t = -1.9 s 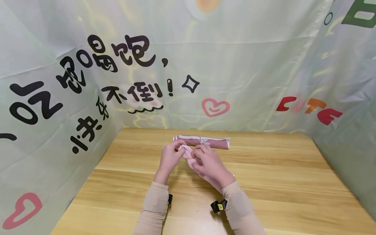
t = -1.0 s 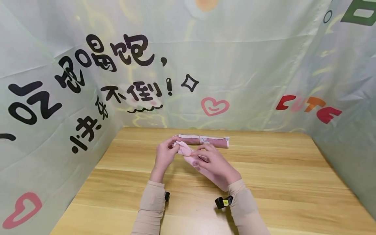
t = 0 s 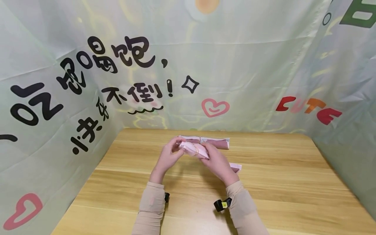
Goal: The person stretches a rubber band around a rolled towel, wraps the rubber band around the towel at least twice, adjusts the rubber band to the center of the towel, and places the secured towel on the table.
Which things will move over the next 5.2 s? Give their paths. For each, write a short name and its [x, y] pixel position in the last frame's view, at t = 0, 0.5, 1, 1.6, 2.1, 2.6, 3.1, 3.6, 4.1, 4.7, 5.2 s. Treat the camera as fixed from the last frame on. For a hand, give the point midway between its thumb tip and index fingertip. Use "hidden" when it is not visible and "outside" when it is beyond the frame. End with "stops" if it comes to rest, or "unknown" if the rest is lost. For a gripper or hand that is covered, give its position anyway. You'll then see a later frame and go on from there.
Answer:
light pink rolled towel: [207, 156] [209, 155] [211, 157] [212, 157] [213, 158] [216, 158] [215, 155] [215, 155] [214, 155] [212, 156] [212, 158]
thin orange rubber band: [196, 151] [196, 151] [196, 150] [197, 150] [200, 150] [206, 150] [206, 149] [205, 150] [201, 150] [199, 151] [197, 151]
left hand: [189, 146] [193, 149] [194, 149] [195, 149] [197, 151] [202, 156] [199, 153] [199, 153] [200, 151] [195, 148] [196, 147]
right hand: [203, 152] [205, 151] [202, 151] [201, 152] [207, 150] [215, 151] [212, 151] [208, 149] [207, 151] [205, 153] [200, 152]

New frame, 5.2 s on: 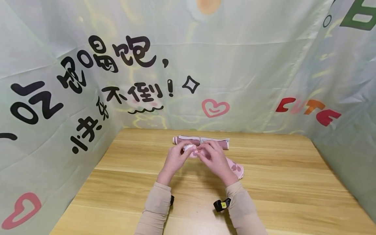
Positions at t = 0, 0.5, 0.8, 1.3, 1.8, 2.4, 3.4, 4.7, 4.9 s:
thin orange rubber band: [197, 151] [198, 151] [199, 151] [203, 150] [205, 151] [201, 151] [201, 155] [198, 155] [198, 155]
left hand: [196, 147] [197, 147] [197, 147] [200, 148] [196, 145] [191, 143] [200, 154] [197, 151] [197, 151]
right hand: [201, 152] [202, 151] [203, 152] [210, 152] [213, 152] [205, 152] [207, 157] [200, 158] [201, 158]

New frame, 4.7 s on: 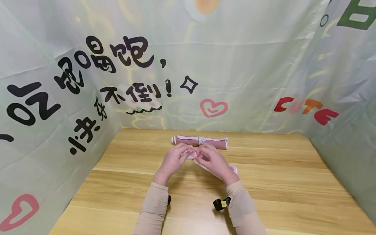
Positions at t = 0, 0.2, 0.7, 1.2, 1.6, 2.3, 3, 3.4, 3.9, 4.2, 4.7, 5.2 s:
right hand: [199, 158] [199, 158] [196, 159] [200, 160] [205, 159] [202, 156] [204, 159] [205, 157] [204, 157] [202, 155] [201, 155] [208, 156]

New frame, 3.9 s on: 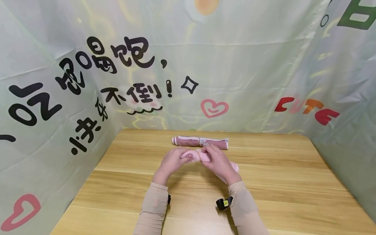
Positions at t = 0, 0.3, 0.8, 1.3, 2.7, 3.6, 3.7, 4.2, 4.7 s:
light pink rolled towel: [207, 158] [207, 159] [206, 161] [208, 159] [206, 157] [205, 159] [205, 159] [203, 161] [202, 164]

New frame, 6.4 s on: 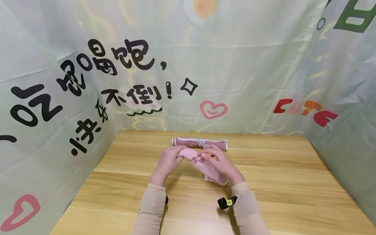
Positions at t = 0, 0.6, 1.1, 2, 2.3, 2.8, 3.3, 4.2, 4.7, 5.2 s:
light pink rolled towel: [201, 163] [201, 159] [204, 157] [201, 161] [200, 161] [200, 161] [199, 163] [201, 159] [201, 157] [202, 155]
right hand: [204, 156] [200, 158] [204, 156] [202, 157] [200, 157] [199, 159] [201, 165] [201, 160] [203, 158] [205, 155]

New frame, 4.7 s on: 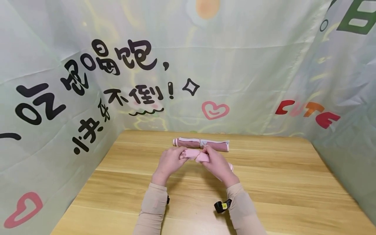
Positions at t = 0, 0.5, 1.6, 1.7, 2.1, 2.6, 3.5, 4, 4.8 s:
right hand: [204, 158] [206, 156] [202, 159] [200, 161] [197, 163] [200, 164] [202, 158] [202, 162] [202, 154]

